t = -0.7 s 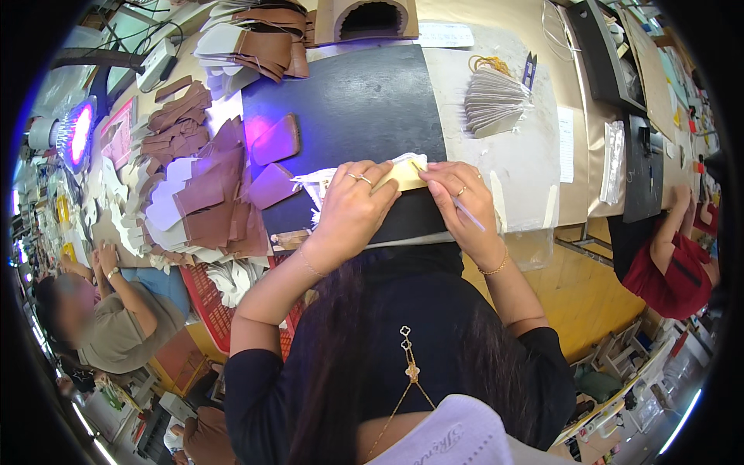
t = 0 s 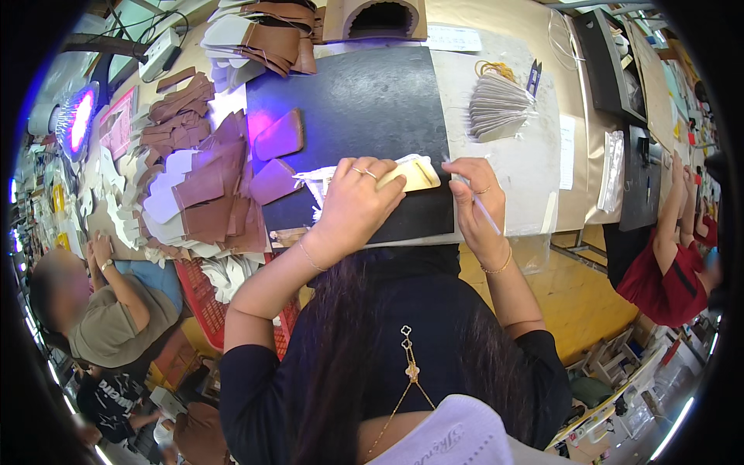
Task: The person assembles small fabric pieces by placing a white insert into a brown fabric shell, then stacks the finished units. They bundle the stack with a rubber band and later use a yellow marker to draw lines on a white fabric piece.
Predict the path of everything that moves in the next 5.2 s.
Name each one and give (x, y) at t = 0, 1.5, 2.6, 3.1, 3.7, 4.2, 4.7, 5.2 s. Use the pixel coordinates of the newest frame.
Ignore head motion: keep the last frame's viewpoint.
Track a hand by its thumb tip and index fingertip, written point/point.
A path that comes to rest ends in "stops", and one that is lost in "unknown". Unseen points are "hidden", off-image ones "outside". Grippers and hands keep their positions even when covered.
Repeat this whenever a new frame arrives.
yellow slotted card template: (398, 178) (351, 158) (392, 180) (392, 175) (388, 174) (384, 166) (345, 88) (394, 173)
thin silver marking pen: (478, 203) (472, 193) (477, 202) (478, 199) (448, 196) (481, 205) (453, 209) (479, 199)
white flared fabric piece: (319, 183) (352, 159) (358, 109) (358, 109) (358, 109) (358, 109) (358, 109) hidden
white flared fabric piece: hidden (320, 183) (320, 183) (320, 183) (320, 183) (382, 167) (355, 106) (353, 110)
left hand: (398, 196)/(397, 180) (355, 177)/(349, 140) (393, 199)/(395, 177) (398, 190)/(400, 172) (400, 190)/(402, 172) (392, 175)/(388, 150) (349, 109)/(337, 85) (397, 193)/(400, 176)
right hand: (451, 180)/(450, 172) (451, 163)/(433, 153) (459, 177)/(448, 166) (455, 176)/(447, 165) (424, 175)/(429, 174) (455, 181)/(447, 167) (433, 191)/(433, 173) (461, 174)/(451, 164)

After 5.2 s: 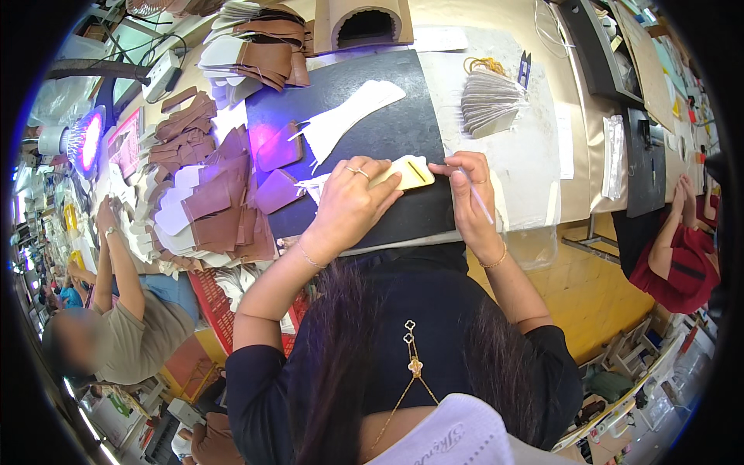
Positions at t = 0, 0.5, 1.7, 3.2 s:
yellow slotted card template: (391, 176) (394, 178) (372, 187) (372, 187)
thin silver marking pen: (475, 194) (475, 195) (455, 194) hidden
left hand: (395, 194)/(397, 178) (400, 194)/(400, 179) (385, 53)/(379, 50) (371, 68)/(369, 57)
right hand: (456, 170)/(445, 162) (451, 173)/(445, 163) (434, 186)/(435, 170) (357, 6)/outside

